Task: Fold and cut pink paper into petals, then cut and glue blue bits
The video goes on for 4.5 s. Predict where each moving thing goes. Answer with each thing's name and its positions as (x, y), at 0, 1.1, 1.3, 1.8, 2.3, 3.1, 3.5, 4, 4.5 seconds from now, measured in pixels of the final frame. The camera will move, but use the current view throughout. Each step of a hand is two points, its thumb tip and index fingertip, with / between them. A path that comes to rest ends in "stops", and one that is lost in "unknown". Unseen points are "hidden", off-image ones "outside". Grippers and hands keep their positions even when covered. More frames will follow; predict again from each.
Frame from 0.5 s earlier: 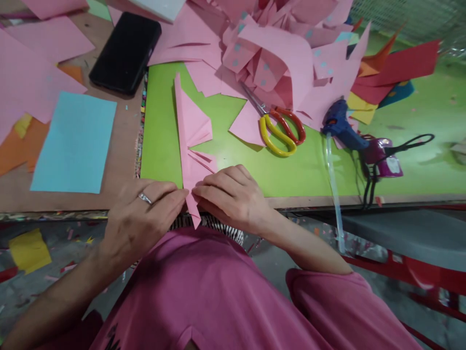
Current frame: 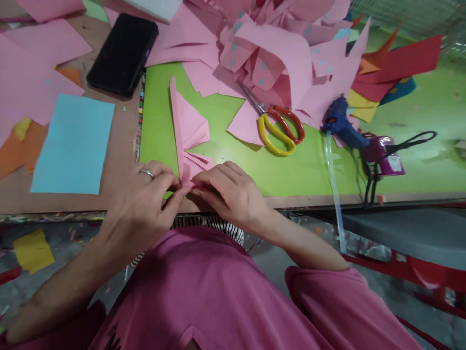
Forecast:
folded pink paper: (188, 146) (201, 126) (211, 118) (228, 91) (221, 102) (200, 130) (195, 132) (191, 139) (228, 86)
left hand: (186, 184)/(179, 190) (198, 111)/(198, 95) (218, 95)/(215, 72) unknown
right hand: (192, 189)/(193, 186) (212, 136)/(212, 98) (220, 122)/(218, 84) unknown

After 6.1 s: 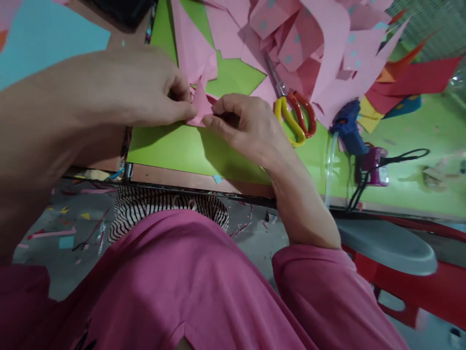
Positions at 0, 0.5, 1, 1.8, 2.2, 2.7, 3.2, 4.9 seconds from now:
folded pink paper: (197, 73) (196, 73) (196, 68) (193, 63) (194, 66) (191, 67) (221, 78) (218, 4)
right hand: (200, 119)/(214, 128) (195, 114)/(210, 119) (200, 116)/(209, 119) (205, 111)/(206, 106) (214, 133)/(201, 124) (223, 131)/(223, 119) (242, 94)/(230, 105) outside/(277, 47)

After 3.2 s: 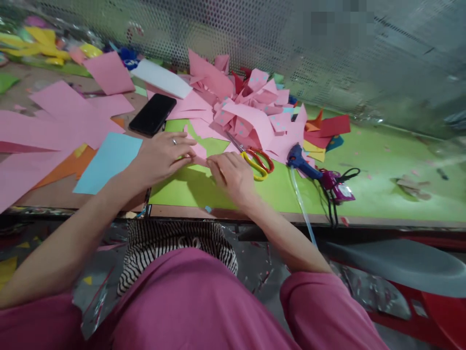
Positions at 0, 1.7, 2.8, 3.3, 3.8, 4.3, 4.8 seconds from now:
folded pink paper: (199, 154) (192, 131) (195, 163) (197, 165) (196, 166) (195, 163) (194, 162)
right hand: (210, 160)/(207, 164) (235, 124)/(224, 138) (206, 181)/(203, 175) (208, 192)/(202, 191) (206, 189)/(203, 189) (204, 182)/(210, 185) (203, 181)/(200, 180)

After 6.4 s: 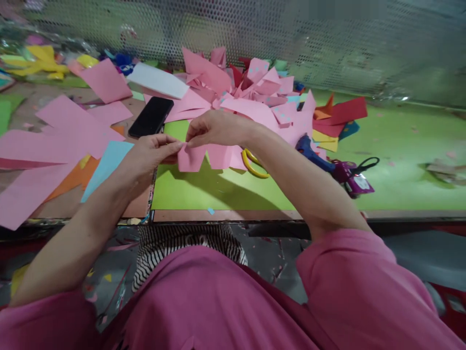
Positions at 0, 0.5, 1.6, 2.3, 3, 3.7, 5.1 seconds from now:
folded pink paper: (205, 155) (204, 155) (207, 149) (207, 154) (218, 141) (208, 167) (207, 174)
left hand: (190, 143)/(185, 146) (190, 146)/(184, 148) (190, 154)/(186, 151) (191, 140)/(187, 143) (208, 145)/(196, 145) (192, 158)/(186, 161) (188, 201)/(195, 186)
right hand: (190, 146)/(190, 145) (189, 147)/(190, 146) (183, 137)/(188, 141) (195, 144)/(201, 145) (209, 128)/(215, 130) (198, 161)/(203, 160) (204, 192)/(208, 181)

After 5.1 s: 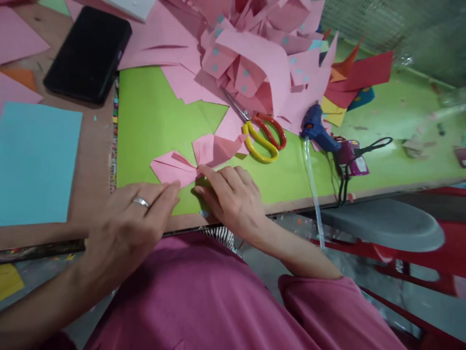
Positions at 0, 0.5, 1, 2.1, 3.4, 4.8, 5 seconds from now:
folded pink paper: (197, 162) (199, 170) (198, 173) (197, 172) (192, 175) (195, 119) (190, 110)
left hand: (171, 202)/(180, 182) (167, 197)/(181, 180) (159, 202)/(180, 180) (155, 202)/(190, 180) (153, 215)/(162, 196) (170, 136)/(162, 123) (163, 118)/(146, 117)
right hand: (194, 189)/(198, 170) (202, 186)/(203, 186) (202, 183)/(203, 173) (206, 195)/(193, 180) (202, 193)/(188, 182) (225, 116)/(236, 56) (220, 123)/(224, 71)

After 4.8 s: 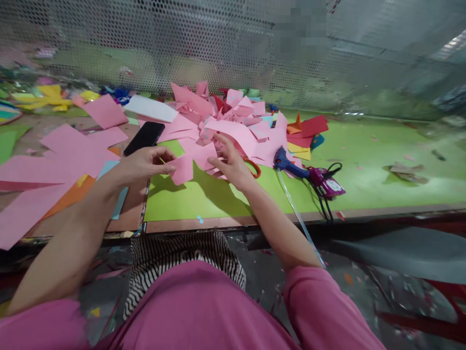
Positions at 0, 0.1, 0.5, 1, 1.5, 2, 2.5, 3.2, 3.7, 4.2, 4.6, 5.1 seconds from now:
folded pink paper: (192, 160) (190, 157) (188, 156) (188, 152) stops
light blue paper sheet: (112, 185) (112, 185) (112, 185) (112, 185) (112, 185) (112, 185) (112, 185) (114, 184) (148, 173) (176, 181) (184, 189) (188, 187)
left hand: (179, 167)/(176, 164) (177, 161)/(168, 162) (176, 151)/(168, 155) (155, 123)/(156, 125) (107, 119)/(118, 118) (133, 132)/(140, 137) (147, 141)/(150, 136) (111, 188)/(103, 182) (143, 181)/(135, 175) (160, 193)/(156, 178) (184, 224)/(185, 218) (180, 220)/(184, 219)
right hand: (208, 158)/(212, 134) (206, 162)/(208, 139) (208, 156)/(207, 150) (209, 143)/(210, 130) (203, 156)/(199, 156) (220, 143)/(214, 142) (219, 143)/(214, 143) (200, 157)/(197, 158) (184, 202)/(174, 188) (184, 215)/(185, 201) (195, 232)/(196, 214) (196, 215)/(197, 214)

